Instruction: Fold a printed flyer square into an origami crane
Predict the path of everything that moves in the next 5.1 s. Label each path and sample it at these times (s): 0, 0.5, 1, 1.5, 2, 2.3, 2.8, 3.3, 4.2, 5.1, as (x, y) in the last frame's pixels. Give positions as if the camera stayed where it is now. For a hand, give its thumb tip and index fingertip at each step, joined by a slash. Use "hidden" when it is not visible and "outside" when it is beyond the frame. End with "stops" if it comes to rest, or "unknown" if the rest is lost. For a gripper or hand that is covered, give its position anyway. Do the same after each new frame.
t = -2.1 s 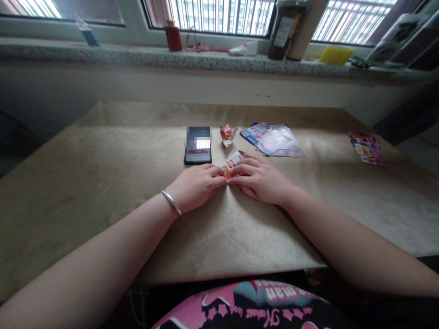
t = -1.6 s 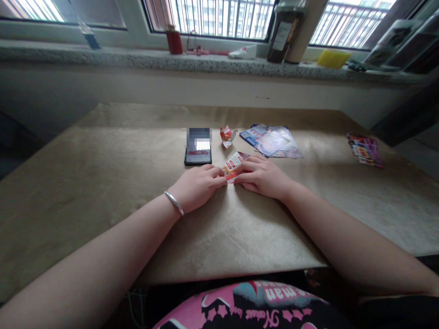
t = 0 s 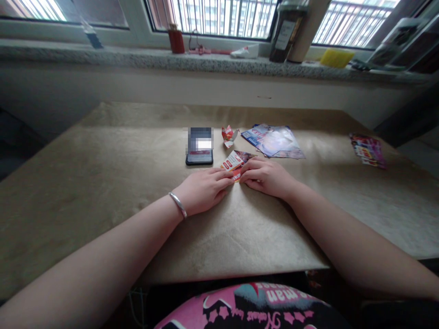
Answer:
colorful printed flyer square: (235, 165) (238, 167) (239, 167) (239, 167) (239, 169) (238, 176) (237, 177) (237, 177) (241, 181) (241, 183)
left hand: (226, 191)/(236, 183) (228, 191)/(234, 184) (228, 191)/(234, 184) (228, 191)/(236, 184) (230, 193)/(238, 187) (230, 191)/(240, 184) (231, 197)/(237, 179) (232, 197)/(235, 178) (232, 192)/(235, 186) (229, 189)/(234, 163)
right hand: (245, 180)/(242, 184) (252, 179)/(249, 184) (258, 178)/(252, 183) (264, 179)/(260, 184) (256, 175)/(253, 171) (251, 177)/(250, 170) (251, 174)/(248, 167) (251, 172)/(249, 167) (252, 186)/(247, 174) (245, 201)/(238, 168)

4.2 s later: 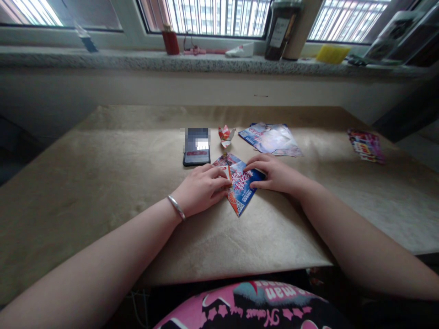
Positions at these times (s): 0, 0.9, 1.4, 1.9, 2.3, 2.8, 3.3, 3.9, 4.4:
colorful printed flyer square: (237, 181) (237, 183) (235, 182) (235, 180) (236, 178) (234, 168) stops
left hand: (228, 192)/(231, 186) (225, 189)/(230, 163) (215, 186)/(220, 181) (212, 185)/(212, 183) (210, 183)/(208, 185) (212, 176)/(206, 181) (217, 175)/(206, 175) (202, 177)/(203, 175) (208, 177)/(207, 174)
right hand: (249, 186)/(243, 174) (242, 201)/(234, 168) (244, 194)/(238, 169) (254, 186)/(247, 177) (262, 185)/(253, 179) (254, 172)/(257, 177) (243, 174)/(252, 169) (258, 173)/(258, 169) (256, 170)/(257, 171)

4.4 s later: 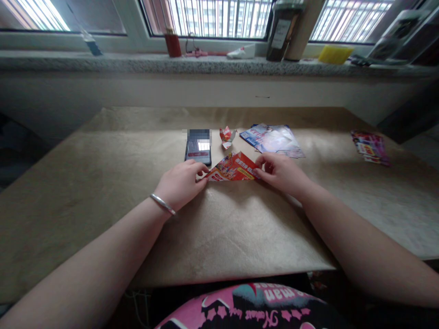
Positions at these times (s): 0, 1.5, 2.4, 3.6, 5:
left hand: (207, 178)/(207, 175) (215, 190)/(217, 190) (219, 177)/(215, 182) (215, 178)/(212, 177) (224, 186)/(223, 184)
right hand: (256, 171)/(257, 172) (248, 187)/(248, 189) (247, 182)/(243, 179) (243, 184)/(238, 184) (240, 184)/(236, 182)

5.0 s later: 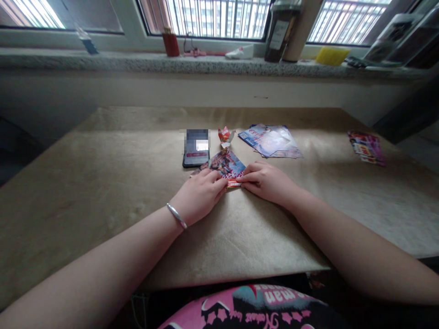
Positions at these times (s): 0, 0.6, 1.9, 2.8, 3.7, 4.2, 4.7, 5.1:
left hand: (225, 188)/(223, 185) (226, 191)/(230, 183) (228, 193)/(231, 182) (226, 197)/(234, 188) stops
right hand: (241, 185)/(237, 184) (248, 183)/(245, 184) (245, 184)/(241, 186) (244, 188)/(238, 190) (248, 185)/(244, 190) (252, 185)/(249, 189) (259, 183)/(258, 189) (266, 182)/(263, 187)

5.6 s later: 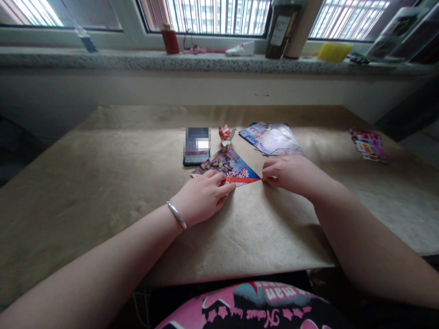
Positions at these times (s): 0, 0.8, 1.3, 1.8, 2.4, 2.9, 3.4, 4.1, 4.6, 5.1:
left hand: (227, 195)/(233, 188) (227, 190)/(234, 187) (227, 191)/(233, 188) (228, 191)/(236, 188) (220, 192)/(225, 193) (210, 194)/(224, 195) (210, 193)/(227, 192) (227, 192)/(239, 190) (227, 191)/(236, 187) (221, 192)/(229, 191)
right hand: (271, 177)/(270, 185) (250, 184)/(246, 188) (242, 188)/(235, 191) (242, 187)/(237, 190) (243, 188)/(239, 191) (244, 188)/(238, 190) (245, 188)/(240, 190) (249, 184)/(240, 188) stops

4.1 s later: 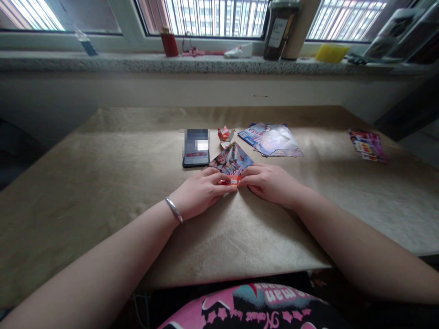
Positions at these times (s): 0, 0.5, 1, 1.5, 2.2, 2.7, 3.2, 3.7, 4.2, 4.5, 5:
colorful printed flyer square: (232, 165) (233, 166) (234, 167) (233, 168) (234, 167) (234, 165) (236, 169) (237, 169) (237, 168) (238, 169) (246, 182)
left hand: (227, 192)/(238, 190) (227, 191)/(236, 187) (220, 192)/(229, 192) (218, 192)/(225, 195) (214, 193)/(220, 197) (220, 192)/(225, 196) (221, 196)/(221, 197) (221, 196)/(228, 187) (222, 192)/(235, 187) (224, 194)/(237, 191) (222, 194)/(235, 198)
right hand: (248, 184)/(239, 188) (243, 185)/(237, 189) (246, 185)/(239, 189) (247, 185)/(241, 190) (247, 184)/(242, 189) (245, 189)/(235, 190) (259, 182)/(253, 188) (267, 179)/(265, 183) (256, 174)/(249, 173) (254, 175)/(245, 172) (254, 173)/(245, 169)

